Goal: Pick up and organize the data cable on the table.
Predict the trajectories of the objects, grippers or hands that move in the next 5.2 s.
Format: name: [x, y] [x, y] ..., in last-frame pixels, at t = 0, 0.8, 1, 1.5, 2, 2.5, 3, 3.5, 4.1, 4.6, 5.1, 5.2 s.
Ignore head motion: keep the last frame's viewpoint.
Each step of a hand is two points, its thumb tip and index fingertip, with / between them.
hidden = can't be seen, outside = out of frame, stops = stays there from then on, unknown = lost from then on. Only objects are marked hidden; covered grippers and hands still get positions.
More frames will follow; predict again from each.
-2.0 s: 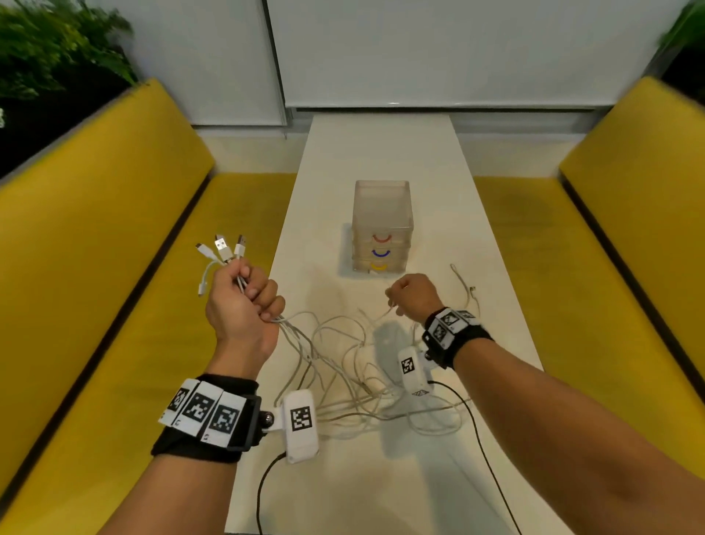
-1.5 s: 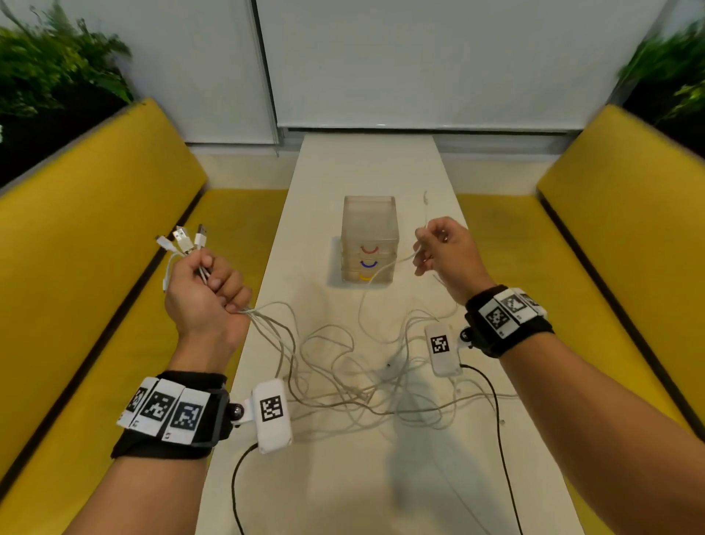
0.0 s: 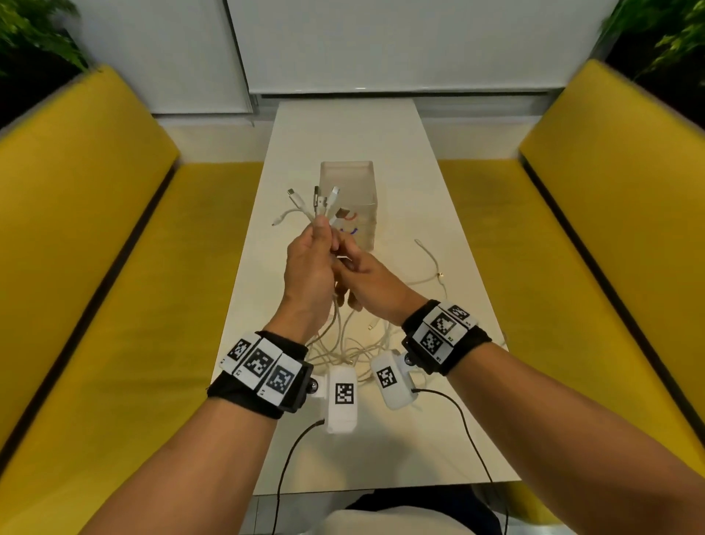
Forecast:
bunch of white data cables: [336, 314] [316, 263] [313, 273] [306, 301] [308, 306] [300, 309] [319, 344] [329, 335] [299, 320] [302, 305] [302, 301] [297, 296]
left hand: [319, 216]/[335, 244] [145, 101]/[177, 132] [127, 110]/[160, 137] [170, 155]/[203, 181] [200, 168]/[227, 197] [242, 214]/[239, 227] [234, 201]/[229, 217] [245, 197]/[244, 213] [275, 196]/[279, 213] [275, 187]/[299, 216] [217, 163]/[244, 192] [169, 147]/[201, 175]
right hand: [325, 259]/[316, 250] [348, 311]/[372, 331] [353, 330]/[385, 341] [355, 294]/[345, 299] [336, 348]/[344, 338] [341, 298]/[339, 297] [349, 185]/[333, 171] [367, 135]/[349, 145] [285, 237]/[271, 241] [292, 206]/[299, 215] [310, 240]/[306, 229] [327, 249]/[323, 239]

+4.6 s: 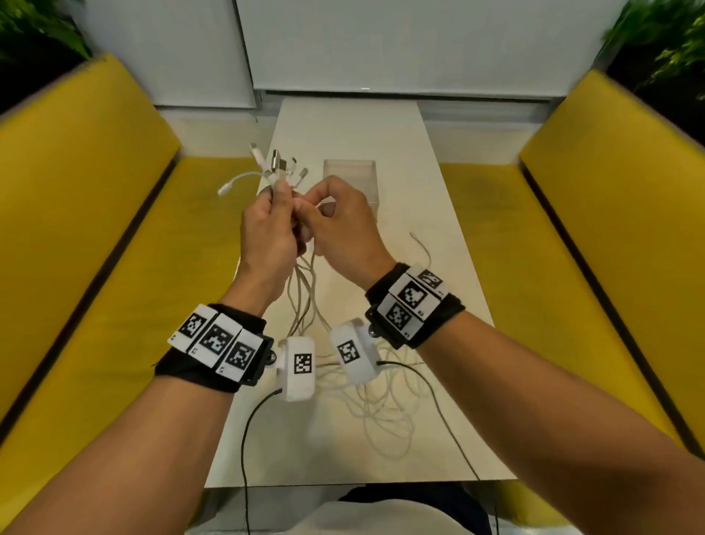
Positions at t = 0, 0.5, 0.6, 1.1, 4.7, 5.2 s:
bunch of white data cables: [305, 298] [306, 293] [301, 288] [289, 279] [302, 299] [301, 298]
left hand: [283, 181]/[306, 210] [229, 155]/[254, 184] [183, 136]/[214, 165] [93, 120]/[139, 144] unknown
right hand: [299, 200]/[305, 209] [317, 234]/[313, 223] [332, 244]/[329, 234] [391, 276]/[395, 285] [413, 363]/[419, 368] [423, 348]/[422, 358]

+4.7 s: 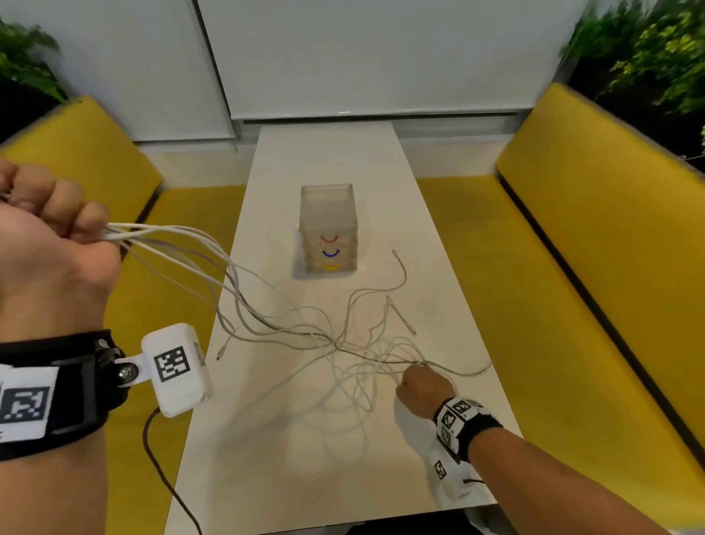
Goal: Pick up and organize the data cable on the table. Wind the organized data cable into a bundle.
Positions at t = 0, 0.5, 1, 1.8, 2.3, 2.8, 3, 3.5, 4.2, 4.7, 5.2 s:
bunch of white data cables: [286, 329] [285, 328] [288, 348] [331, 342] [339, 369] [339, 353] [335, 339] [342, 320] [332, 277] [323, 287] [314, 297]
right hand: [403, 386]/[409, 391] [412, 369]/[412, 379] [383, 373]/[375, 361] [268, 272]/[284, 276] [311, 319]/[322, 319] [319, 333]/[352, 342] [330, 331]/[359, 345] [355, 324]/[387, 337] [368, 245]/[366, 267] [336, 257]/[331, 280] [318, 272]/[321, 298]

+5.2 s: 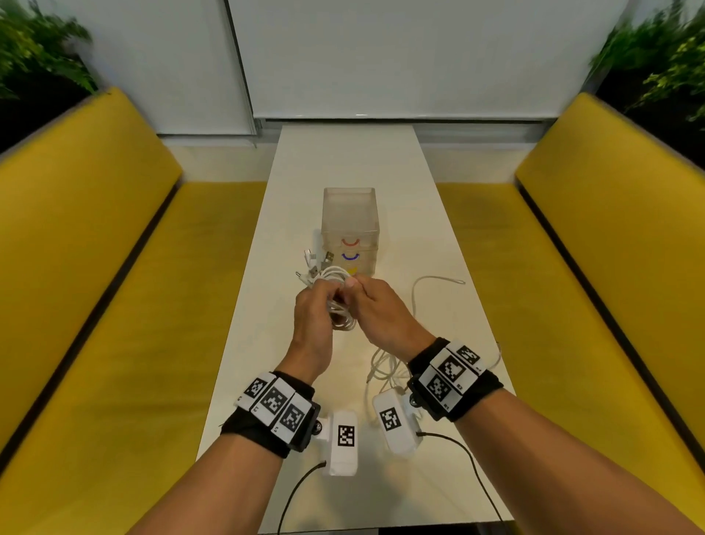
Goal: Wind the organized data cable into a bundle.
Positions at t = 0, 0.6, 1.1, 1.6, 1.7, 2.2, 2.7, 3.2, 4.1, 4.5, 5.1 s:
bunch of white data cables: [340, 303] [341, 318] [333, 299] [334, 299] [329, 302] [310, 309] [337, 312] [346, 296] [324, 288] [311, 283] [323, 285]
left hand: [336, 280]/[341, 298] [343, 273]/[350, 287] [333, 267]/[329, 285] [327, 259]/[338, 291] [318, 255]/[330, 287] [285, 242]/[294, 279] [336, 257]/[330, 291] [370, 282]/[358, 292] [338, 275]/[336, 294] [322, 270]/[318, 288] [341, 269]/[339, 284]
right hand: [346, 279]/[348, 305] [336, 301]/[333, 314] [340, 302]/[350, 330] [338, 302]/[337, 316] [340, 310]/[355, 336] [366, 331]/[391, 351] [383, 292]/[388, 312] [365, 271]/[366, 288] [358, 293]/[387, 316] [381, 301]/[401, 321] [372, 279]/[370, 306]

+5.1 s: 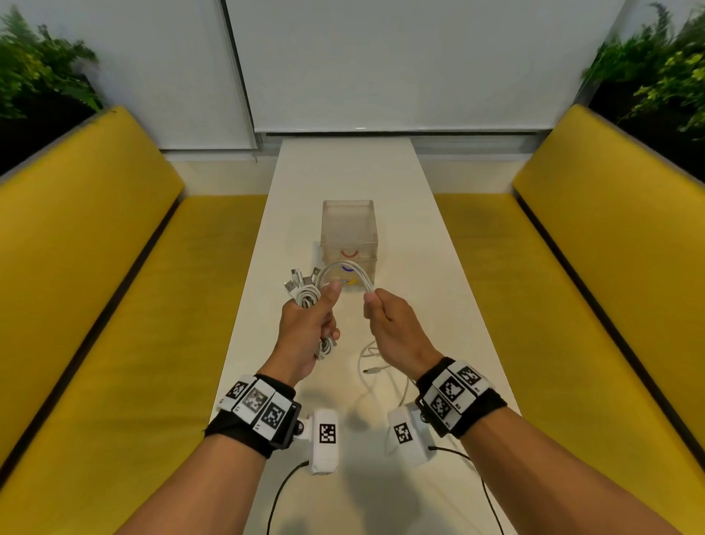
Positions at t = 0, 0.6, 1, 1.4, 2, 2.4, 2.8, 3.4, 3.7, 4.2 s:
bunch of white data cables: [322, 298] [324, 294] [325, 300] [308, 296] [310, 303] [328, 305] [331, 308] [332, 310] [338, 309] [339, 312]
left hand: [339, 281]/[338, 296] [339, 280]/[330, 297] [330, 272]/[338, 299] [307, 263]/[309, 288] [325, 271]/[320, 301] [339, 279]/[331, 309] [352, 285]/[336, 315] [348, 284]/[347, 302] [364, 291]/[362, 299] [354, 290]/[359, 305]
right hand: [371, 291]/[369, 318] [334, 316]/[344, 326] [346, 317]/[371, 341] [365, 331]/[391, 350] [379, 321]/[392, 348] [383, 292]/[380, 313] [365, 291]/[354, 302] [350, 299]/[334, 304] [360, 298]/[348, 305] [357, 330]/[354, 331]

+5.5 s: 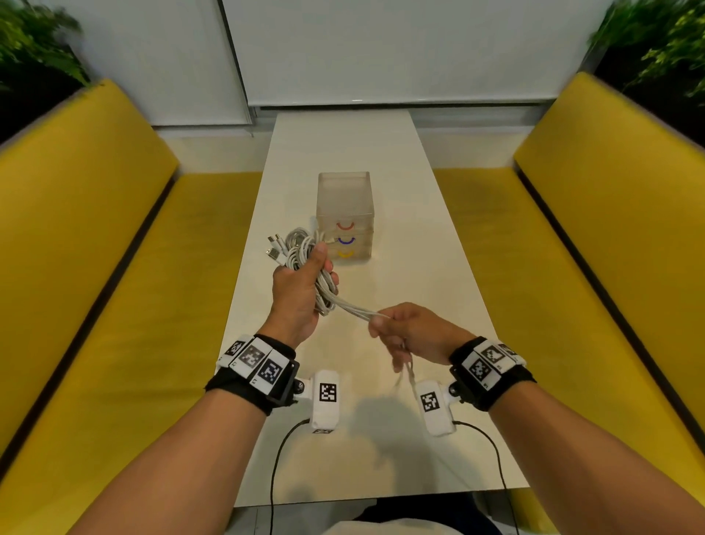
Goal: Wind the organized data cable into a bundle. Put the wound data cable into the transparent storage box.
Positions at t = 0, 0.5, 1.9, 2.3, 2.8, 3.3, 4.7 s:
bunch of white data cables: [314, 270] [321, 271] [345, 271] [348, 271] [344, 280] [341, 271] [299, 217]
left hand: [325, 245]/[327, 262] [340, 250]/[335, 267] [368, 271]/[364, 265] [370, 280]/[364, 273] [365, 282]/[359, 272] [358, 282]/[354, 278] [318, 223]/[318, 236]
right hand: [369, 322]/[371, 339] [388, 285]/[389, 303] [365, 238]/[333, 243] [361, 265]/[335, 258] [363, 283]/[366, 269] [358, 283]/[352, 277] [344, 228]/[341, 230]

